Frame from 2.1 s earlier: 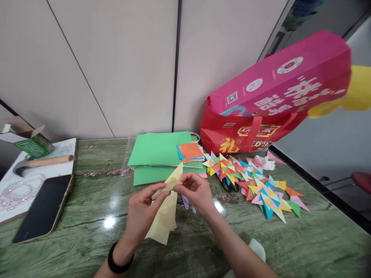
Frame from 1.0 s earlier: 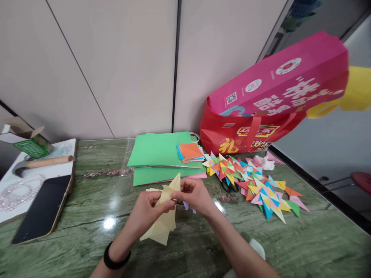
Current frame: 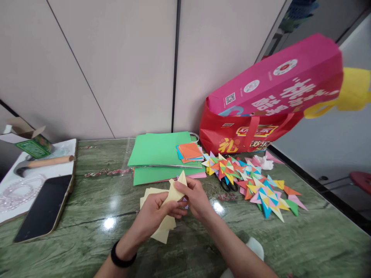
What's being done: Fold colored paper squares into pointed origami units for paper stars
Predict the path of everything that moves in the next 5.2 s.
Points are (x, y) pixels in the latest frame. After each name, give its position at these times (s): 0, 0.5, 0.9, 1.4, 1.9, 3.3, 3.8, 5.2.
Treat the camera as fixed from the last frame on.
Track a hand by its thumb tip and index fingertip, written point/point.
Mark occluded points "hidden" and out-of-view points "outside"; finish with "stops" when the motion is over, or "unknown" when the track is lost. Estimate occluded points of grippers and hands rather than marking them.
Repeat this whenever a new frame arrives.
pale yellow folded origami unit: (176, 191) (176, 191) (167, 186) (170, 185) (177, 190) (168, 184) (168, 189) (161, 192)
left hand: (183, 201)/(187, 203) (184, 209)/(187, 204) (176, 194)/(177, 195) (177, 198)/(180, 193) (182, 203)/(184, 201) (173, 194)/(174, 186) (179, 211)/(178, 189) (163, 187)/(165, 187)
right hand: (175, 183)/(174, 186) (174, 185)/(176, 188) (172, 187)/(175, 189) (175, 183)/(178, 188) (174, 183)/(175, 186) (177, 178)/(176, 178) (172, 185)/(173, 181) (167, 196)/(165, 186)

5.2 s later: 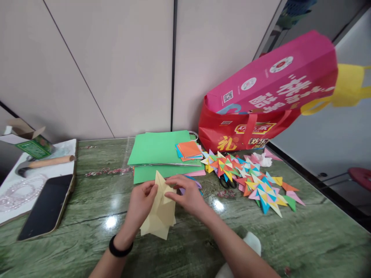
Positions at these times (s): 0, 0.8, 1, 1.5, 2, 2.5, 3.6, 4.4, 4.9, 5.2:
left hand: (162, 185)/(165, 185) (163, 185)/(160, 177) (164, 186)/(160, 176) (161, 184)/(156, 174) (167, 187)/(166, 180) (167, 186)/(165, 182) (167, 187)/(165, 179) (169, 187)/(167, 184) (170, 188)/(168, 185) (165, 183)/(163, 182)
right hand: (166, 193)/(164, 184) (171, 183)/(168, 181) (172, 183)/(171, 179) (171, 186)/(168, 175) (170, 188)/(165, 179) (170, 188)/(161, 184) (167, 190)/(165, 185) (168, 189)/(162, 185) (170, 186)/(167, 188) (168, 188)/(164, 182)

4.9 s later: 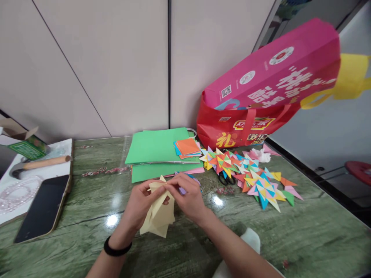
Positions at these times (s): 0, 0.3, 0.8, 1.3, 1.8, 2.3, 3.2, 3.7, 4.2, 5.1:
pale yellow folded origami unit: (158, 193) (154, 190) (157, 192) (162, 189) stops
left hand: (167, 186)/(166, 184) (162, 182)/(160, 181) (163, 184)/(160, 180) (162, 192)/(164, 184) (163, 188)/(163, 176) (164, 185)/(158, 173) (167, 185)/(166, 183) (169, 190)/(163, 182) stops
right hand: (167, 185)/(164, 187) (165, 186)/(161, 181) (164, 187)/(162, 184) (168, 182)/(167, 179) (167, 184)/(168, 183) (169, 182)/(169, 182) stops

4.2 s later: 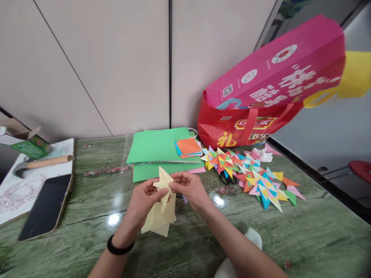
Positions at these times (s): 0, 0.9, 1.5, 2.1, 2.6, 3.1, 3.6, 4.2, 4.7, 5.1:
left hand: (170, 189)/(166, 182) (170, 190)/(165, 183) (166, 185)/(162, 192) (166, 182)/(165, 189) (171, 191)/(163, 190) (165, 181)/(164, 191) (170, 187)/(167, 191) (173, 192)/(166, 200) (176, 191)/(170, 197) (176, 194)/(166, 200)
right hand: (167, 186)/(170, 178) (167, 188)/(169, 179) (166, 191)/(168, 184) (165, 189)/(166, 183) (167, 187)/(168, 181) (165, 193)/(167, 183) (165, 190)/(168, 185) (169, 180)/(170, 186) (167, 187)/(169, 187) (169, 181)/(171, 184)

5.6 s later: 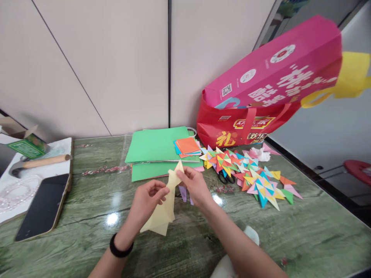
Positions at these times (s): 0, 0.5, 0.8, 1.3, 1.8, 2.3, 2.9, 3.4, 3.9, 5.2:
pale yellow folded origami unit: (174, 177) (190, 177) (190, 180) (199, 165) (177, 177) stops
pale yellow paper square: (161, 211) (161, 211) (161, 211) (161, 211) (161, 211) (161, 211) (158, 206) (158, 207) (159, 205) (154, 178)
left hand: (170, 189)/(166, 191) (158, 212)/(165, 184) (156, 210)/(162, 183) (154, 211)/(159, 184) (152, 208)/(159, 183) (151, 205)/(158, 183) (149, 202)/(158, 186) (148, 199)/(153, 191) (153, 187)/(156, 192) (152, 176)/(150, 169)
right hand: (177, 171)/(176, 172) (189, 171)/(185, 165) (188, 173)/(184, 170) (199, 156)/(197, 154) (186, 171)/(185, 164) (180, 173)/(176, 171) (171, 190)/(165, 184) (171, 190)/(166, 184) (166, 194)/(162, 186) (162, 197)/(161, 170)

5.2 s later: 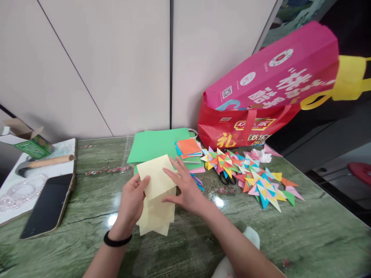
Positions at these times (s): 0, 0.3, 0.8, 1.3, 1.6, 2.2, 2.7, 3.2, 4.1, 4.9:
pale yellow paper square: (157, 176) (163, 178) (175, 169) (166, 182) (161, 178) (165, 181) (165, 181) stops
left hand: (154, 176)/(152, 169) (152, 172)/(151, 167) (156, 176)/(156, 174) (166, 185)/(158, 169) (163, 182)/(151, 166) (162, 181)/(157, 171) (162, 180)/(157, 174) (162, 180)/(158, 174) (159, 177)/(159, 175) (159, 178)/(158, 173)
right hand: (164, 197)/(163, 170) (175, 184)/(162, 177) (176, 173)/(175, 171) (170, 178)/(165, 189) (171, 185)/(167, 176) (170, 182)/(173, 177) (171, 179)/(172, 177) (171, 179)/(173, 177) stops

